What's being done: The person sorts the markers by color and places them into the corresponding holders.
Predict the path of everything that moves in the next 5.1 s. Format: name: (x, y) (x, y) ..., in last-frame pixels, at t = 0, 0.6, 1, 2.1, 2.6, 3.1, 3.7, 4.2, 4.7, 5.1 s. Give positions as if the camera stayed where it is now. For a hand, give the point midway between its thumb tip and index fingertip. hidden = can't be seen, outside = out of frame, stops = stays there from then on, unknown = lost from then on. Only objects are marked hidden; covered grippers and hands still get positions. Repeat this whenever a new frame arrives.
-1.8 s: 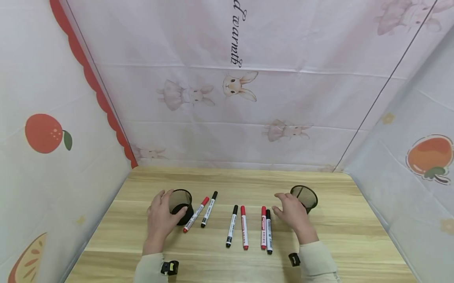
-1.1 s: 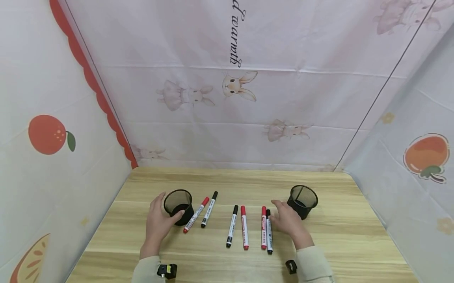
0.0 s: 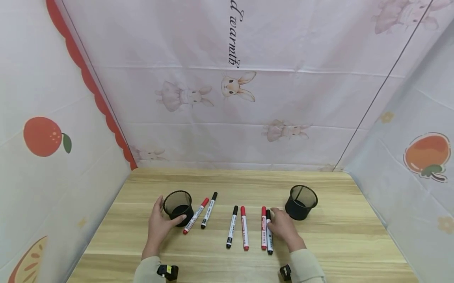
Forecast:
white marker with black cap: (270, 232) (269, 231) (270, 228) (269, 223) (260, 217) (252, 213) (239, 209) (233, 206) (227, 202) (223, 198)
right hand: (267, 216) (267, 215) (267, 214) (264, 208) (255, 203) (249, 200) (240, 200) (235, 198) (229, 195) (226, 194)

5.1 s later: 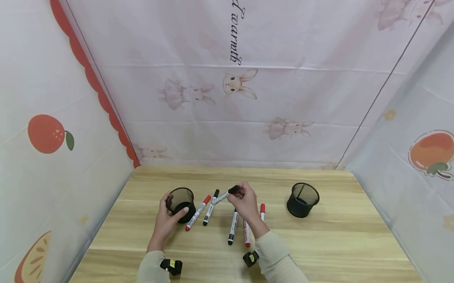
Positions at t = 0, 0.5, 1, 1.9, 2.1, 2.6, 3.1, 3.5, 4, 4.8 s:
white marker with black cap: (225, 196) (217, 195) (208, 195) (201, 194) (200, 194) (196, 197) (192, 200) (189, 201) (185, 203) (183, 204)
right hand: (227, 192) (219, 192) (211, 192) (205, 191) (204, 190) (199, 193) (194, 196) (190, 196) (191, 196) (197, 198)

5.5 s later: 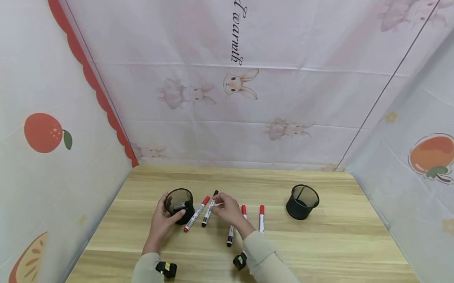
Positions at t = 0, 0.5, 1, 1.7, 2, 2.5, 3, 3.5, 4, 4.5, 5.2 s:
white marker with black cap: (232, 226) (232, 226) (232, 226) (232, 226) (231, 227) (235, 227) (234, 226) (231, 224) (230, 212) (228, 205) (219, 200)
right hand: (208, 203) (213, 208) (217, 211) (222, 216) (223, 217) (228, 218) (227, 218) (225, 213) (225, 201) (227, 196) (220, 192)

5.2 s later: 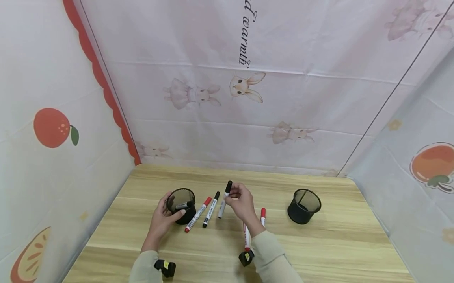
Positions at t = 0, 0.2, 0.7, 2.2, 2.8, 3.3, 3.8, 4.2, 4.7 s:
white marker with black cap: (225, 200) (223, 199) (216, 196) (206, 187) (203, 191) (198, 194) (193, 197) (185, 204) (185, 204)
right hand: (223, 193) (221, 193) (215, 190) (207, 185) (204, 189) (200, 191) (195, 194) stops

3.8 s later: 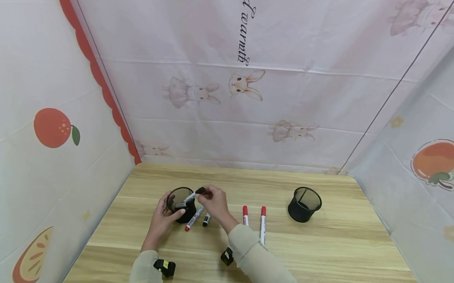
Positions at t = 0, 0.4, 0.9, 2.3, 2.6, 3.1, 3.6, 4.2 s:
white marker with black cap: (193, 196) (185, 202) stops
right hand: (195, 193) (195, 192) (195, 192) (204, 205) (206, 205) (207, 206) (210, 207) (212, 205)

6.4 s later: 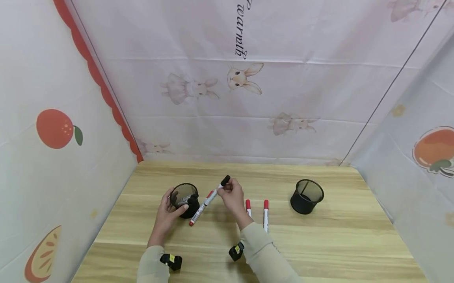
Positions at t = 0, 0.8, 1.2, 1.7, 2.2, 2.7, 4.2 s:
white marker with black cap: (217, 191) (212, 183) (209, 183) (205, 184) (200, 187) (196, 189) (189, 195)
right hand: (217, 187) (213, 181) (210, 180) (207, 180) (203, 183) (199, 185) (201, 188)

